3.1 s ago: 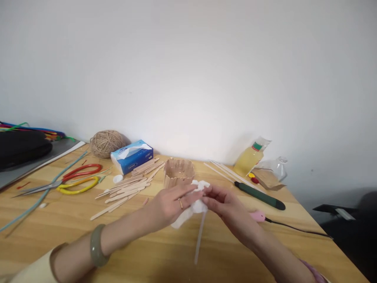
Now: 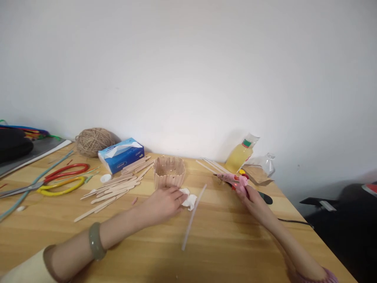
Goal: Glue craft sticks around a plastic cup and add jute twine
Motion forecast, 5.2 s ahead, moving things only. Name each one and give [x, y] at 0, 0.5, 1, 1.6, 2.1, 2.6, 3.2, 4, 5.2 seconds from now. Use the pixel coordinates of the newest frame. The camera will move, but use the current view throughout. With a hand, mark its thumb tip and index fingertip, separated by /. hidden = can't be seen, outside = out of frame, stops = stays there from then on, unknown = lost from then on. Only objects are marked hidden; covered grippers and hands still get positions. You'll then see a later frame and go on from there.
crumpled white tissue: [188, 200] [187, 199] [185, 198] [186, 199] [188, 199] [202, 201] [222, 203] stops
pink hot glue gun: [236, 182] [238, 183] [238, 183] [238, 183] [236, 182] [263, 186] [308, 193] [314, 194] [368, 207]
left hand: [182, 207]/[188, 197] [178, 206]/[187, 197] [176, 206]/[186, 198] [174, 206]/[186, 198] [172, 206]/[185, 199] [196, 198]/[193, 199] [209, 181]/[209, 183] [205, 173]/[208, 174] [270, 162]/[275, 169]
right hand: [237, 188]/[237, 190] [224, 196]/[212, 190] [206, 189]/[207, 184] [208, 185]/[209, 185] [237, 192]/[243, 190] unknown

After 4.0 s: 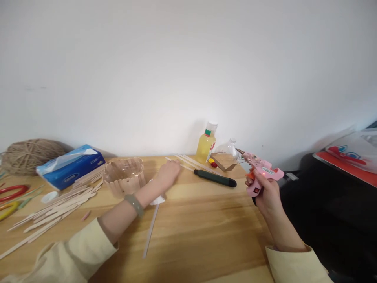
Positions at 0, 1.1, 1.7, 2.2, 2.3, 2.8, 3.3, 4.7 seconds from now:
pink hot glue gun: [262, 170] [304, 173] [296, 172] [274, 160] [273, 159] [268, 160] [288, 169] [245, 174]
clear plastic bottle top section: [227, 150] [227, 150] [227, 150] [227, 150] [227, 150] [241, 150] [239, 152] [107, 204]
left hand: [171, 168]/[175, 168] [233, 146]/[237, 153] [232, 162]/[230, 158] unknown
right hand: [253, 170]/[252, 171] [294, 170]/[291, 172] [286, 170]/[283, 173] [267, 158]/[265, 161] [263, 158]/[263, 159] [260, 158]/[259, 156] [277, 165]/[273, 167] [250, 180]/[263, 175]

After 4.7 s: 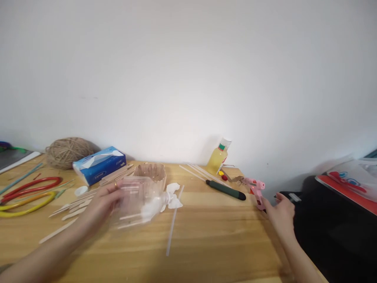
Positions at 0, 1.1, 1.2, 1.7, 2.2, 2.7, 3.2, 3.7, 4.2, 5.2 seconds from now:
crumpled white tissue: [162, 201] [162, 201] [160, 201] [157, 192] [147, 226] [140, 243] [137, 270] [143, 277] [142, 255] [150, 224]
clear plastic bottle top section: [140, 202] [117, 230] [117, 230] [122, 221] [109, 232] [122, 264] [144, 268] [147, 258] [146, 238] [141, 225]
left hand: [133, 189]/[139, 183] [53, 207]/[70, 199] [60, 216]/[71, 211] [100, 246]/[110, 228] [112, 264]/[103, 201] outside/[128, 219] [122, 279]/[149, 224] [126, 272]/[152, 223] [122, 278]/[150, 218] [121, 217]/[137, 209]
right hand: [260, 195]/[271, 191] [174, 198]/[175, 186] [169, 198]/[171, 184] [157, 197]/[153, 192] [150, 229]/[149, 229] [147, 251]/[140, 267] [137, 272]/outside [147, 276]/[131, 262] outside/[130, 245] [164, 201]/[147, 211]

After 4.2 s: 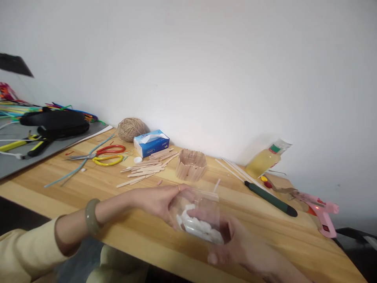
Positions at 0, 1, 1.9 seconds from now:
crumpled white tissue: [198, 225] [202, 203] [206, 220]
clear plastic bottle top section: [196, 214] [194, 201] [203, 207]
left hand: [176, 237]/[196, 198] [173, 189]/[189, 187] [178, 194]/[198, 188]
right hand: [209, 267]/[186, 213] [216, 187]/[198, 191] [225, 209]/[206, 213]

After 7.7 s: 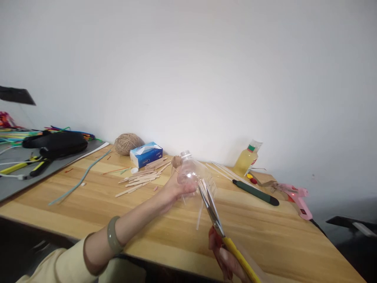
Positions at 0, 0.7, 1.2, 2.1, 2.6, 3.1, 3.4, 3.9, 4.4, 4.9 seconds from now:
clear plastic bottle top section: [193, 176] [195, 178] [199, 185] [204, 180] [201, 175] [200, 180] [192, 179] [196, 181] [194, 186] [191, 187]
scissors with red and yellow handles: hidden hidden [222, 230] [224, 234] [225, 237] [222, 231] [216, 224] [220, 225] [222, 232] [219, 231]
left hand: [198, 187]/[195, 167] [196, 190]/[192, 169] [201, 201]/[196, 173] [192, 203]/[203, 194] [191, 189]/[188, 194] [188, 186]/[186, 192] [187, 186]/[189, 193] [190, 187]/[189, 197] [191, 188]/[187, 200] [192, 190]/[188, 200]

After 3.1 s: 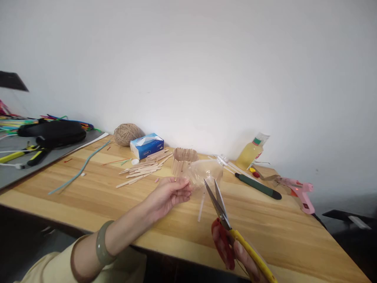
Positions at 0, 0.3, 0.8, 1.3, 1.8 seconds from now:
clear plastic bottle top section: [204, 173] [196, 172] [200, 174] [199, 180] [196, 181]
scissors with red and yellow handles: [226, 225] [221, 218] [225, 219] [225, 225] [223, 225]
left hand: [192, 179]/[190, 185] [191, 179]/[193, 186] [193, 180]/[192, 190] [196, 182]/[190, 193] [197, 183]/[191, 194]
right hand: [231, 234]/[217, 240] [228, 219]/[213, 243] [229, 225]/[215, 239] [222, 242]/[221, 243] [219, 245]/[224, 252]

